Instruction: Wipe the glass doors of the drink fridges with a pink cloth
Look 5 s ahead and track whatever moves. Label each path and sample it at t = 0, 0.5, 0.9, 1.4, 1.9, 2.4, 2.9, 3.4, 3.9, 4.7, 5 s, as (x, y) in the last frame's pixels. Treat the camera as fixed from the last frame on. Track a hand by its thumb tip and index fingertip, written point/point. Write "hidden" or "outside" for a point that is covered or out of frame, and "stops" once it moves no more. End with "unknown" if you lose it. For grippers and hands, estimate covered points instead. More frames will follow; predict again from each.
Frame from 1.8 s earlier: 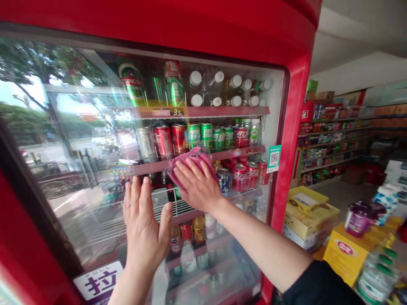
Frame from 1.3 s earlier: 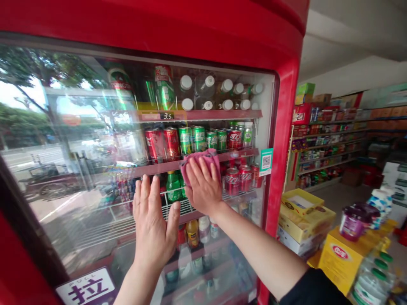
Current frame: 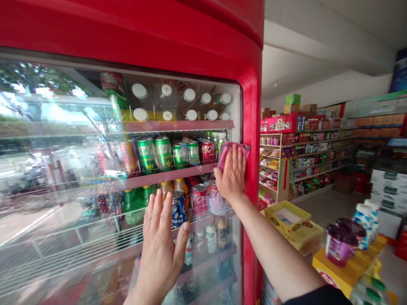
pink cloth: (233, 159) (234, 167) (230, 132) (210, 143) (149, 151) (162, 126) (225, 114) (74, 114) (171, 111) (86, 112) (4, 105)
left hand: (184, 222)/(170, 195) (185, 219)/(173, 191) (167, 201)/(147, 171) unknown
right hand: (215, 168)/(227, 148) (217, 174)/(227, 154) (208, 138)/(224, 116) (200, 161)/(192, 141) (137, 178)/(123, 150) (147, 138)/(150, 107) (205, 121)/(214, 99) (54, 140)/(38, 103) (151, 120)/(167, 96) (63, 132)/(70, 96) outside

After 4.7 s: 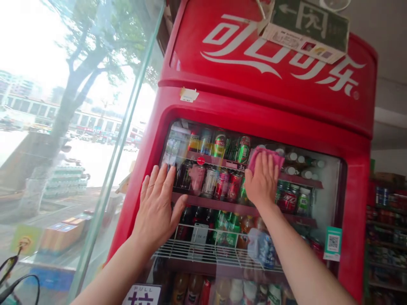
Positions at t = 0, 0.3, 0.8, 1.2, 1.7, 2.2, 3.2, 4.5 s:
pink cloth: (265, 164) (239, 155) (182, 139) (178, 177) (166, 201) (221, 217) (249, 214) (314, 221)
left hand: (183, 196)/(174, 167) (168, 195)/(159, 166) (150, 198)/(139, 167) (157, 221)/(148, 189) (133, 247)/(121, 212) (147, 260)/(141, 225) (225, 254)/(217, 224) (280, 241)/(275, 213)
right hand: (245, 169)/(255, 153) (221, 159)/(234, 142) (163, 147)/(166, 129) (165, 193)/(164, 173) (149, 211)/(155, 189) (201, 220)/(215, 203) (234, 227)/(236, 207) (292, 223)/(300, 206)

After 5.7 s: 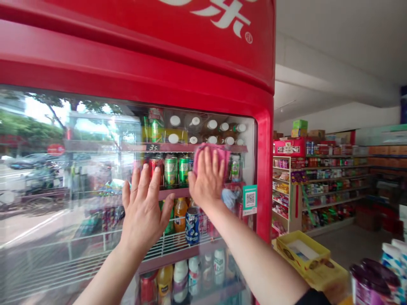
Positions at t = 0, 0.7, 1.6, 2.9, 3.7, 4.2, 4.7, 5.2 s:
pink cloth: (211, 163) (245, 160) (73, 148) (55, 195) (116, 224) (8, 254) (75, 235) (178, 203)
left hand: (172, 194)/(158, 167) (148, 195)/(133, 167) outside outside outside outside (38, 292)/(6, 257) (143, 255)/(130, 224)
right hand: (194, 171)/(205, 150) (226, 162)/(242, 146) (38, 167)/(55, 135) (18, 219)/(40, 185) (91, 244)/(97, 217) outside (44, 267)/(30, 241) (163, 224)/(159, 203)

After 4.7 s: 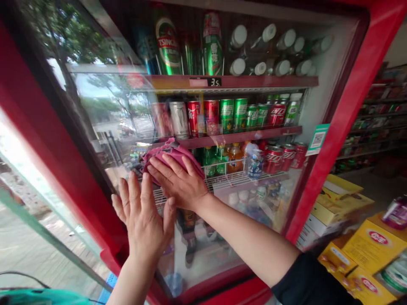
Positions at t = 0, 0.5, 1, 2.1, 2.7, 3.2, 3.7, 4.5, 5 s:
pink cloth: (172, 165) (248, 141) (274, 135) (291, 101) (298, 86) (304, 83) (306, 80) (136, 86) (77, 131)
left hand: (171, 198)/(145, 174) (234, 179)/(224, 154) (225, 180)/(216, 152) (258, 158)/(255, 129) (243, 120)/(242, 86) (252, 119)/(249, 82) (202, 129)/(184, 89) (99, 154)/(33, 108) (103, 174)/(56, 126)
right hand: (162, 185)/(145, 168) (236, 159)/(232, 141) (251, 139)/(270, 121) (274, 119)/(276, 95) (270, 97)/(288, 69) (280, 108)/(283, 80) (278, 84)/(306, 60) (106, 109)/(97, 62) (84, 166)/(48, 143)

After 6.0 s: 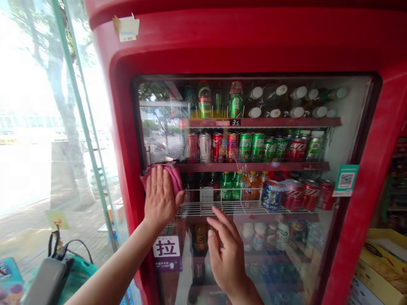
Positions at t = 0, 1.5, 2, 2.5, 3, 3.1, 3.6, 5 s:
pink cloth: (162, 180) (239, 157) (309, 175) (310, 114) (350, 124) (351, 129) (348, 129) (262, 136)
left hand: (184, 191)/(169, 170) (254, 173)/(257, 148) (318, 196)/(333, 176) (330, 134)/(336, 105) (369, 135)/(373, 110) (368, 144)/(371, 118) (366, 146)/(372, 121) (276, 150)/(278, 124)
right hand: (215, 232)/(207, 220) (275, 242)/(265, 227) (305, 250)/(294, 239) (336, 237)/(321, 226) (346, 244)/(330, 232) (344, 245)/(329, 234) (350, 232)/(332, 220) (296, 213)/(284, 208)

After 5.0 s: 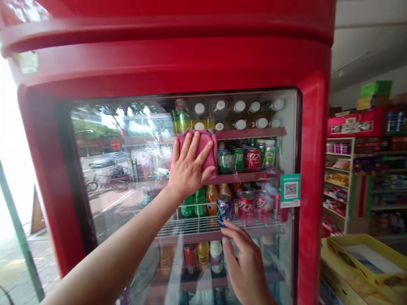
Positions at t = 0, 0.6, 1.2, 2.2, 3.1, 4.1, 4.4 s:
pink cloth: (195, 154) (191, 165) (86, 165) (87, 171) (108, 171) (217, 156) (229, 157)
left hand: (213, 168)/(210, 142) (206, 181)/(204, 153) (116, 173)/(98, 149) (56, 199)/(17, 173) (73, 200)/(38, 171) (155, 181)/(134, 151) (187, 175)/(169, 144)
right hand: (230, 238)/(221, 232) (205, 206)/(200, 182) (144, 204)/(135, 186) (68, 192)/(58, 168) (99, 191)/(95, 169) (195, 166)/(208, 146) (216, 171)/(215, 148)

